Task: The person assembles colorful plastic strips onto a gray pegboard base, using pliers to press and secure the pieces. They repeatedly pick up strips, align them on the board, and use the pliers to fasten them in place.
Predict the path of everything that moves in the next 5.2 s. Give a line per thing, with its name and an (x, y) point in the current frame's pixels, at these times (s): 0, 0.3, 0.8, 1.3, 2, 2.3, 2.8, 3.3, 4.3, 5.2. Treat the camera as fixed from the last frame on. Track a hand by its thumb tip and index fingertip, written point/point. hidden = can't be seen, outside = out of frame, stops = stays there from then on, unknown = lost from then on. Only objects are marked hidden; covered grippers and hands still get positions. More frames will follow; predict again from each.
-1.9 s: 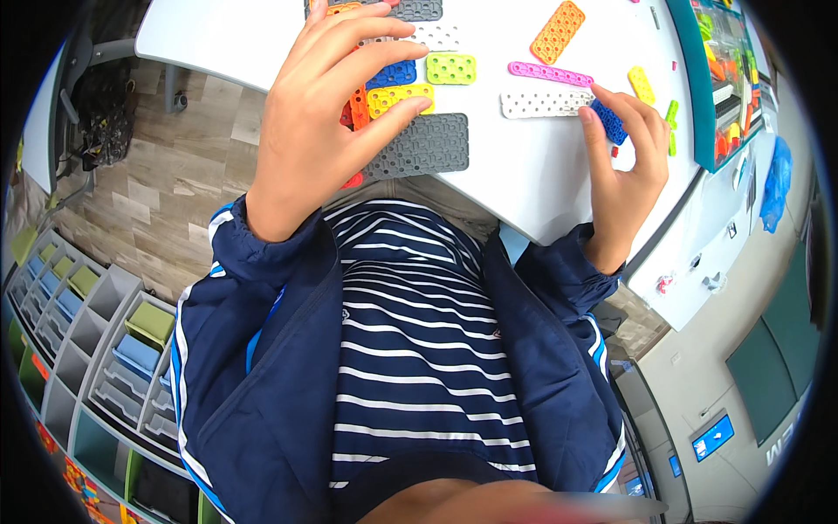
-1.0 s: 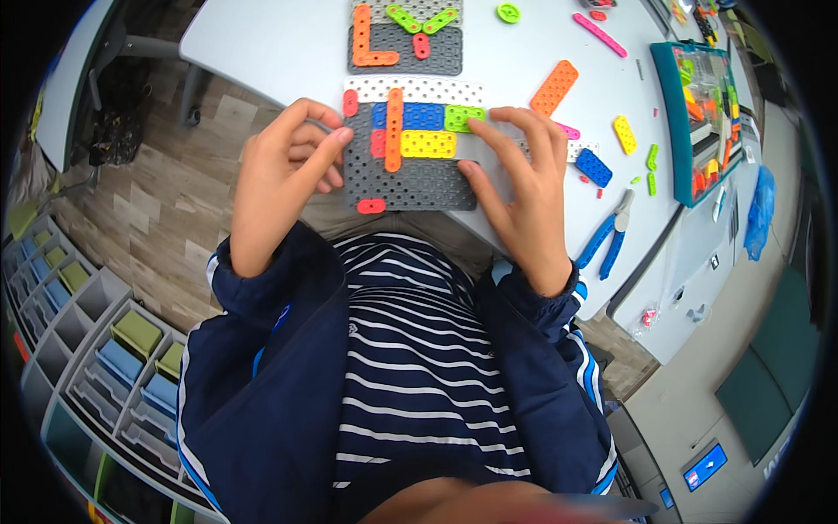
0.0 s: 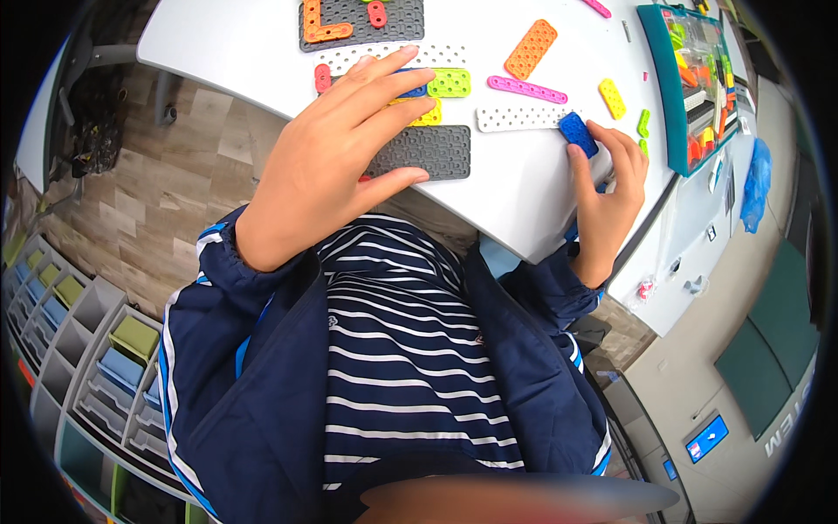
blue perforated plate: (577, 135) (574, 135) (519, 140) (517, 153) stops
long white perforated plate: (526, 118) (526, 118) (526, 118) (528, 115) (497, 110) (498, 110) (556, 114) stops
tiny red pin: (563, 155) (563, 155) (563, 155) (563, 155) (563, 155) (563, 155) (563, 155) (563, 155) (563, 144) (464, 89)
left hand: (413, 173)/(438, 104) (404, 152)/(427, 91) (419, 153)/(432, 109) (387, 131)/(404, 81) (399, 171)/(423, 99) (359, 116)/(361, 48) (388, 169)/(388, 72) (393, 147)/(390, 65) (378, 122)/(382, 67) (410, 126)/(406, 67)
right hand: (573, 150)/(593, 126) (578, 146)/(592, 128) (538, 146)/(541, 129) (552, 139)/(554, 113) (526, 132)/(524, 101) (535, 132)/(534, 104) (546, 143)/(554, 115) (575, 143)/(587, 121) (566, 147)/(573, 120) (479, 86)/(475, 51)

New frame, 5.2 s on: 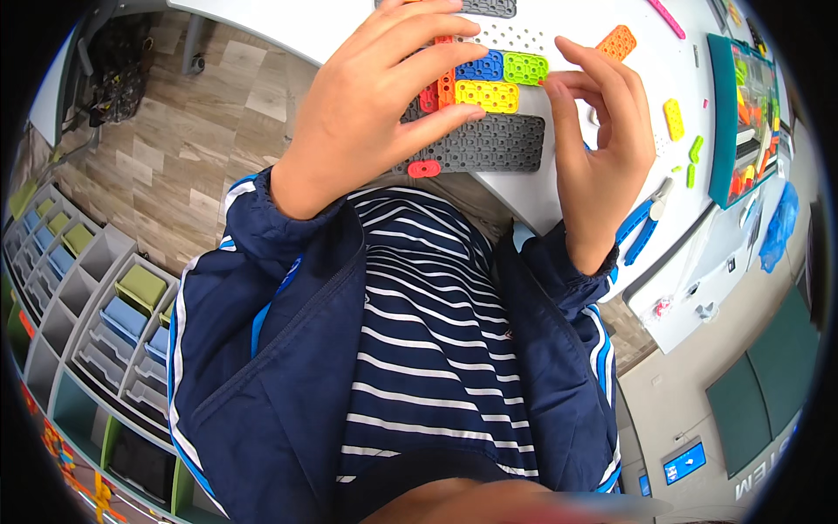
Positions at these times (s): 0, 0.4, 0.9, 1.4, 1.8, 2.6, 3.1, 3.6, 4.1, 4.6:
small lime green plate: (525, 68) (525, 68) (525, 68) (525, 68) (525, 68) (525, 68) (527, 78) (517, 69) (506, 69) (509, 70)
tiny red pin: (542, 81) (513, 45) (511, 44) stops
tiny red pin: (625, 170) (625, 170) (625, 170) (625, 170) (621, 165) (564, 124) (543, 87) (525, 64) hidden hidden
left hand: (480, 108)/(487, 45) (488, 94)/(501, 39) (497, 96)/(506, 36) (489, 95)/(501, 38) (495, 98)/(506, 41) (513, 86)/(527, 59) (521, 111)/(535, 52) (517, 106)/(534, 23) stops
right hand: (556, 80)/(561, 44) (539, 46)/outside (538, 47)/outside (536, 41)/outside (631, 170)/(643, 159) (569, 128)/(572, 114) (549, 96)/(554, 83) (526, 73)/(532, 50) (518, 67)/(526, 50) (520, 66)/(526, 49)

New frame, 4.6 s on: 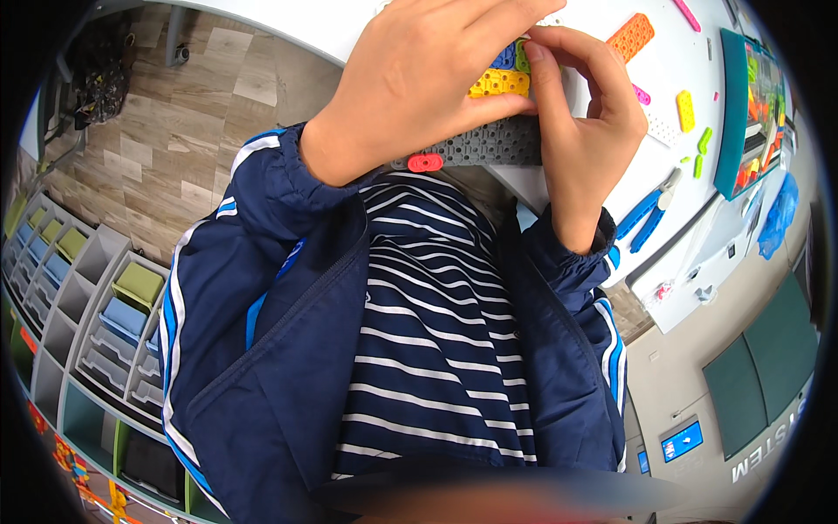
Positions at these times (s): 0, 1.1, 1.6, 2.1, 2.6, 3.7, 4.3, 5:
left hand: (532, 95)/(551, 7) (508, 95)/(548, 17) (476, 71)/outside (437, 131)/outside (417, 176)/(442, 7) (424, 173)/(451, 11) stops
right hand: (534, 50)/(540, 32) (523, 91)/(529, 64) (511, 83)/(516, 44) (711, 70)/(721, 55) unknown

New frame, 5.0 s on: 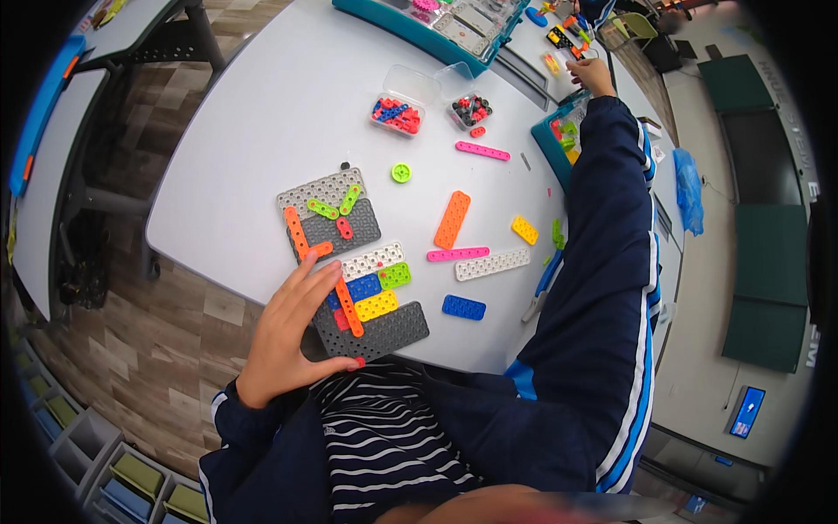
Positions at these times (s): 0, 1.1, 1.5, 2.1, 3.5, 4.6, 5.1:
long pink strip: (458, 254) (458, 254) (458, 254) (458, 254) (415, 309) (257, 285) (262, 281)
left hand: (362, 367)/(340, 272) (370, 349)/(345, 264) (364, 333)/(347, 263) (360, 325)/(346, 264) (387, 345)/(386, 301) (231, 283)/(244, 280) (234, 280)/(243, 270)
right hand: (563, 61)/(569, 69) (409, 287)/(409, 280) (400, 287)/(403, 282) (403, 296)/(399, 287) (439, 325)/(434, 310) (554, 59)/(553, 56) (554, 54)/(559, 52)

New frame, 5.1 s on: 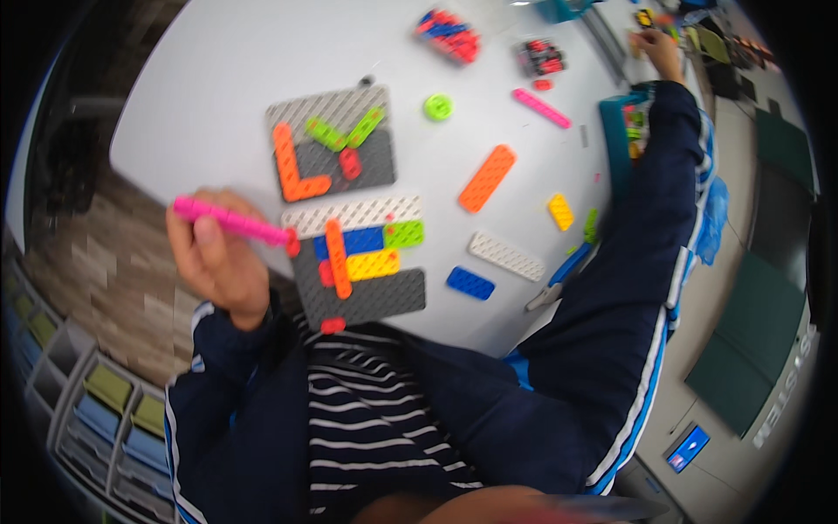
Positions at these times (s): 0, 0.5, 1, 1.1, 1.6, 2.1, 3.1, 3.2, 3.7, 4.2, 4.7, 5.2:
long pink strip: (233, 221) (258, 206) hidden hidden hidden hidden (399, 244) (399, 243) (399, 243) (399, 242) (397, 237) (397, 234)
left hand: (199, 217)/(214, 202) (202, 201)/(213, 164) (212, 190)/(233, 163) (210, 192)/(231, 163) (201, 194)/(227, 174) (253, 178)/(253, 152) (397, 222)/(397, 180) (397, 220)/(399, 179) (398, 217)/(398, 175) (398, 214)/(396, 176) (400, 208)/(394, 186) (400, 190)/(396, 184)

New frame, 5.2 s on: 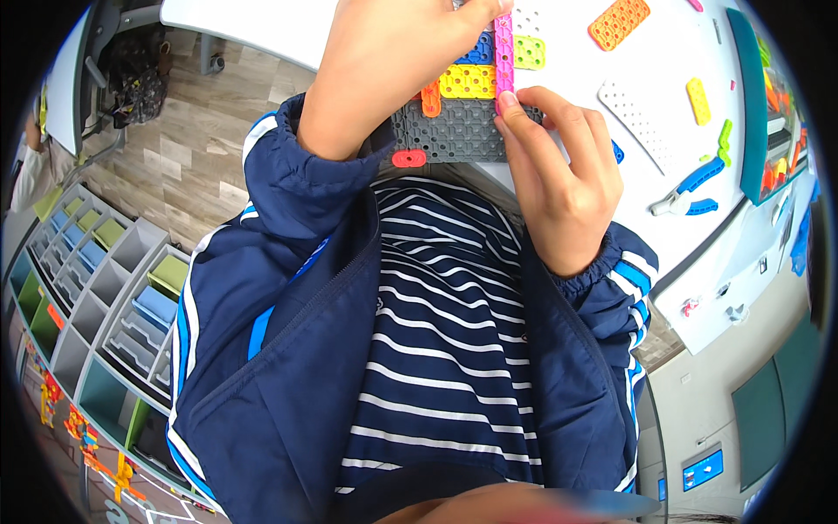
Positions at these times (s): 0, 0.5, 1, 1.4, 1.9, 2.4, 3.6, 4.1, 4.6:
gray pegboard assembly with colorful strips: (454, 84) (454, 82) (452, 87) (458, 87) (465, 102) (460, 99) (498, 122) (500, 110) (507, 113)
long white perforated plate: (638, 126) (638, 126) (628, 122) (620, 119) (633, 125) (635, 117) (642, 118) stops
small lime green plate: (526, 52) (526, 52) (526, 52) (524, 52) (541, 52) (501, 40) (491, 52) (494, 38) (516, 45)
long pink strip: (504, 60) (503, 57) (502, 60) (502, 63) (510, 63) (484, 61) (489, 81) (493, 68) (510, 72)
left hand: (509, 2)/(503, 0) (491, 5)/outside (488, 143)/(499, 13) (518, 117)/outside (528, 142)/outside (502, 113)/outside (476, 85)/(493, 38) (473, 66)/(497, 25) (490, 73)/(514, 32)
right hand: (507, 126)/(511, 105) (533, 125)/(542, 101) (539, 129)/(551, 96) (592, 114)/(603, 94) (601, 121)/(617, 99) (616, 113)/(630, 86) (673, 97)/(690, 78) unknown

